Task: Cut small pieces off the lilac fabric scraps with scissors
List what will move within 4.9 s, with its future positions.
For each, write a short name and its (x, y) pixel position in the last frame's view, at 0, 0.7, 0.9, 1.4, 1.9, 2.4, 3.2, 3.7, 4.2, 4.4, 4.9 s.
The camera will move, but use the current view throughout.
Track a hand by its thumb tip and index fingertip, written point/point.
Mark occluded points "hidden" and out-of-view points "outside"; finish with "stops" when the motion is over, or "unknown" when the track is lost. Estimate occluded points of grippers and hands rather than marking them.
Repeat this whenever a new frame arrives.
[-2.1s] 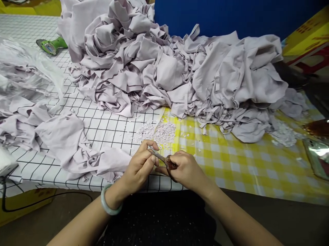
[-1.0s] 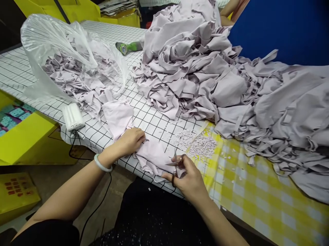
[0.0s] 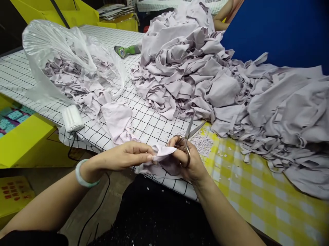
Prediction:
metal scissors with copper handles: (186, 140) (181, 153) (189, 160) (196, 164) (201, 166) (213, 170) outside hidden (252, 130) (156, 142) (150, 133)
lilac fabric piece with straps: (163, 159) (166, 174) (172, 175) (169, 164) (170, 162) (169, 157) (194, 172) hidden hidden hidden hidden
left hand: (153, 159)/(153, 166) (172, 145)/(175, 156) (178, 148)/(180, 160) (190, 155)/(194, 165) (197, 157)/(202, 165) (210, 160)/(213, 168) (193, 188)/(202, 156) outside (134, 144)/(138, 138) (116, 131)/(117, 125) (136, 130)/(134, 131)
right hand: (168, 150)/(172, 148) (165, 160)/(168, 158) (177, 167)/(186, 169) (185, 171)/(203, 177) (189, 171)/(209, 181) (201, 169)/(220, 185) (259, 182)/(261, 179) unknown

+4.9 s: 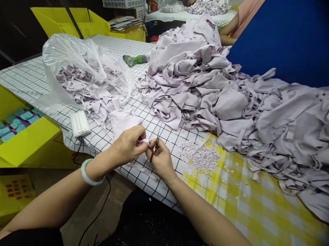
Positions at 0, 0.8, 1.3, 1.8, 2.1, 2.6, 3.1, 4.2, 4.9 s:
metal scissors with copper handles: (156, 144) (164, 140) (189, 170) (193, 179) (194, 180) (196, 179) (218, 185) (175, 163) (180, 164)
lilac fabric piece with straps: (126, 128) (136, 131) (138, 136) (146, 138) (148, 137) (149, 138) (151, 140) (152, 156) (151, 166)
left hand: (142, 141)/(141, 143) (161, 155)/(164, 163) (176, 160)/(179, 173) (190, 168)/(188, 180) (193, 170)/(188, 180) (194, 170)/(196, 180) (205, 179)/(210, 187) (140, 140)/(138, 137) (146, 129)/(143, 131)
right hand: (143, 148)/(152, 146) (150, 152)/(153, 145) (176, 181)/(185, 178) (182, 190)/(201, 195) (183, 188)/(200, 194) (186, 185)/(203, 197) (199, 184)/(198, 175) (166, 164)/(167, 164) (162, 164)/(166, 151)

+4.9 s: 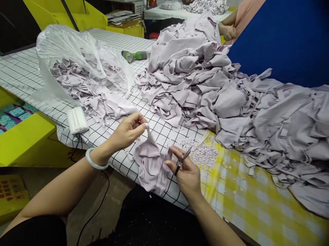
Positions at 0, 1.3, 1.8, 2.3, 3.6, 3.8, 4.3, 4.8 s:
metal scissors with copper handles: (181, 160) (164, 150) (197, 174) (200, 175) (199, 187) outside outside (233, 160)
lilac fabric piece with straps: (152, 163) (151, 174) (159, 156) (161, 157) (157, 162) (272, 159) outside hidden
left hand: (148, 125)/(144, 127) (158, 147)/(165, 158) (190, 160)/(193, 172) (196, 164)/(199, 173) (168, 163)/(168, 155) (292, 191)/(281, 157) outside (129, 111)/(132, 110)
right hand: (164, 160)/(168, 147) (151, 158)/(153, 161) (186, 185)/(203, 189) (189, 184)/(208, 191) (174, 189)/(181, 166) (272, 172)/(286, 170) outside (218, 157)/(219, 154)

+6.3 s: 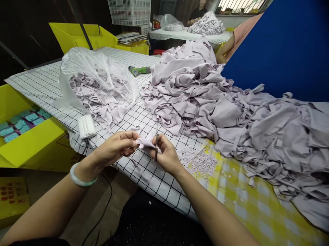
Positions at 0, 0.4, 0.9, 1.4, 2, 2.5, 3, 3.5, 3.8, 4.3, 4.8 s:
metal scissors with copper handles: (157, 143) (152, 134) (191, 168) (200, 183) (201, 182) (221, 189) (200, 180) (171, 176) (177, 167) (167, 169) (169, 167)
lilac fabric piece with straps: (146, 147) (155, 161) (169, 159) (178, 160) (179, 159) (181, 161) (165, 173) (159, 169) (161, 166) (153, 165) (158, 166)
left hand: (140, 143)/(139, 144) (150, 146)/(152, 155) (181, 155)/(183, 167) (193, 167)/(196, 177) (197, 170)/(199, 179) (208, 173)/(211, 183) (142, 180)/(145, 174) (149, 160)/(147, 164) (154, 174)/(148, 175) (151, 182)/(148, 183) (154, 169)/(156, 183)
right hand: (147, 149)/(154, 142) (140, 143)/(145, 140) (183, 176)/(192, 175) (190, 191)/(208, 197) (192, 187)/(210, 199) (208, 188)/(216, 197) (184, 183)/(195, 181) (168, 180)/(170, 177) (169, 170)/(174, 167) (160, 171)/(162, 166) (156, 171)/(163, 168)

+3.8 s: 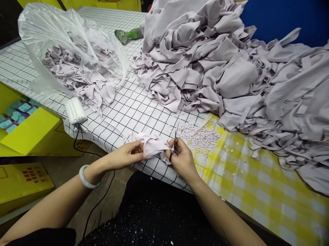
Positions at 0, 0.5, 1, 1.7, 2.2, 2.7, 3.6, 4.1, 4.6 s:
metal scissors with copper handles: (174, 146) (163, 148) (164, 147) (192, 157) (195, 157) (204, 161) (271, 175) (278, 137) (284, 108)
lilac fabric piece with straps: (153, 147) (145, 147) (147, 147) (164, 147) (168, 144) (171, 143) (245, 136) hidden hidden
left hand: (148, 155)/(143, 156) (146, 162)/(143, 163) (145, 151)/(148, 164) (187, 142)/(187, 153) (192, 144)/(193, 155) (205, 148)/(205, 158) (245, 138)/(241, 126) (270, 117)/(274, 108) (120, 96)/(121, 95)
right hand: (165, 150)/(170, 147) (156, 151)/(157, 146) (150, 152)/(158, 149) (180, 166)/(195, 169) (183, 162)/(199, 170) (192, 162)/(208, 177) (237, 154)/(265, 155) unknown

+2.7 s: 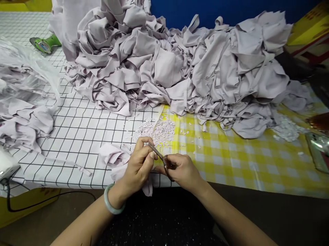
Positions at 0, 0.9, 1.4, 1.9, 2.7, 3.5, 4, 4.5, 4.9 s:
metal scissors with copper handles: (164, 159) (194, 166) (194, 125) (194, 95) (92, 156) (104, 172) (124, 159) (152, 161) (154, 160)
lilac fabric piece with straps: (119, 162) (167, 136) hidden hidden hidden hidden hidden hidden hidden
lilac fabric piece with straps: hidden hidden hidden (20, 123) (76, 161) (80, 192) (93, 183) (97, 167) (100, 165)
left hand: (154, 152)/(158, 161) (164, 140)/(165, 125) (195, 101)/(195, 92) (55, 124)/(56, 122) (66, 153)/(70, 160) (52, 179)/(72, 186) (102, 155)/(113, 166) (133, 155)/(141, 164) (138, 155)/(144, 162)
right hand: (153, 167)/(172, 172) (168, 155)/(183, 151) unknown

